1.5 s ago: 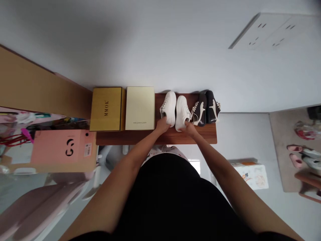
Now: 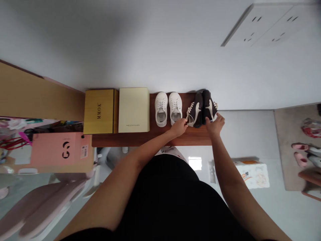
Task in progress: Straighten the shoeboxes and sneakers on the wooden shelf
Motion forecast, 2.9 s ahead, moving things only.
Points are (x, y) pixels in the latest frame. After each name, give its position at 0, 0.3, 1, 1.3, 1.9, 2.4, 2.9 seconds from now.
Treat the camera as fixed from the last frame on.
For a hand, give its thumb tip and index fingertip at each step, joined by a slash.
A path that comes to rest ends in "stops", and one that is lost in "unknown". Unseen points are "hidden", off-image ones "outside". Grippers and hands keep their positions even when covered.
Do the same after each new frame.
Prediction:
gold MMOK shoebox: (100, 111) (100, 111) (100, 111) (100, 111) (100, 111) (101, 112) (76, 113)
cream shoebox: (134, 110) (134, 110) (134, 110) (134, 110) (134, 110) (136, 111) (134, 117)
left hand: (186, 125)/(186, 122) (197, 130)/(193, 122) (198, 121)/(199, 119) (198, 121)/(200, 119) (157, 133)/(158, 135) (98, 131)/(100, 134) (82, 135)/(77, 133)
right hand: (206, 118)/(213, 115) (203, 124)/(207, 124) (206, 123)/(208, 119) (205, 122)/(205, 119) (179, 129)/(180, 126) (140, 130)/(139, 133) (126, 135)/(136, 132)

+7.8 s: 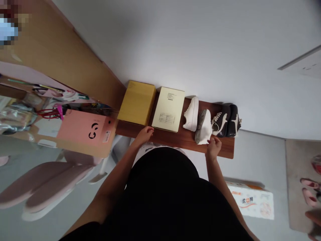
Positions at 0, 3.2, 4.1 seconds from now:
gold MMOK shoebox: (137, 103) (126, 105) (132, 106)

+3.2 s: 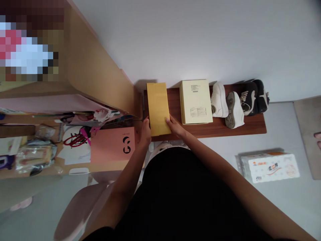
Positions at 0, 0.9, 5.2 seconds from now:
right hand: (165, 118)/(166, 113) (167, 120)/(171, 116) (209, 113)/(203, 113)

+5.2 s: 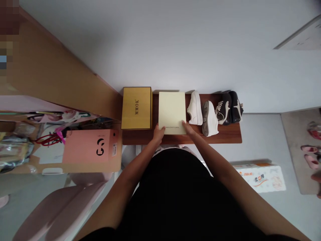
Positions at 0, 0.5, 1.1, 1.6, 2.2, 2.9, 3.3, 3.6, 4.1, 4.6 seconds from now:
white sneaker: (210, 118) (210, 118) (210, 118) (211, 116) (209, 118) (206, 110) (204, 106) stops
left hand: (165, 126)/(161, 123) (164, 124)/(160, 120) (163, 122)/(160, 118) (172, 123)/(163, 115) (199, 125)/(192, 120) (199, 123)/(197, 119) (197, 120)/(196, 118) (196, 120)/(195, 119) (219, 122)/(218, 119) (225, 125)/(223, 121)
right hand: (183, 121)/(181, 120) (181, 117)/(180, 117) (180, 115)/(180, 116) (201, 122)/(205, 118) (208, 137)/(210, 133) (206, 126)/(207, 124) (204, 122)/(202, 120) (202, 122)/(201, 120) (233, 118)/(239, 115) (231, 123)/(235, 122)

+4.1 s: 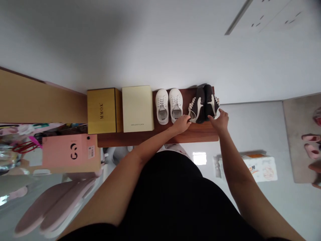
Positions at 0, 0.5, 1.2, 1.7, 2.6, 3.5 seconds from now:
gold MMOK shoebox: (103, 110) (103, 110) (103, 110) (103, 110) (103, 113) (112, 111)
left hand: (189, 123)/(189, 118) (197, 125)/(197, 119) (199, 118)/(201, 115) (190, 121)/(192, 120) (98, 130)/(98, 132) (112, 140)/(119, 136)
right hand: (207, 117)/(214, 112) (205, 121)/(210, 120) (206, 118)/(208, 114) (207, 121)/(208, 117) unknown

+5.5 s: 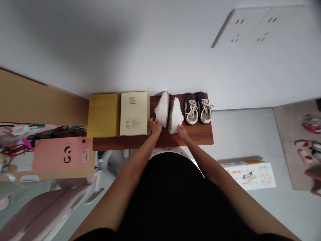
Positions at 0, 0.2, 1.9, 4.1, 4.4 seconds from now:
right hand: (177, 124)/(176, 128) (183, 126)/(184, 123) (194, 144)/(192, 144) (113, 121)/(121, 122) unknown

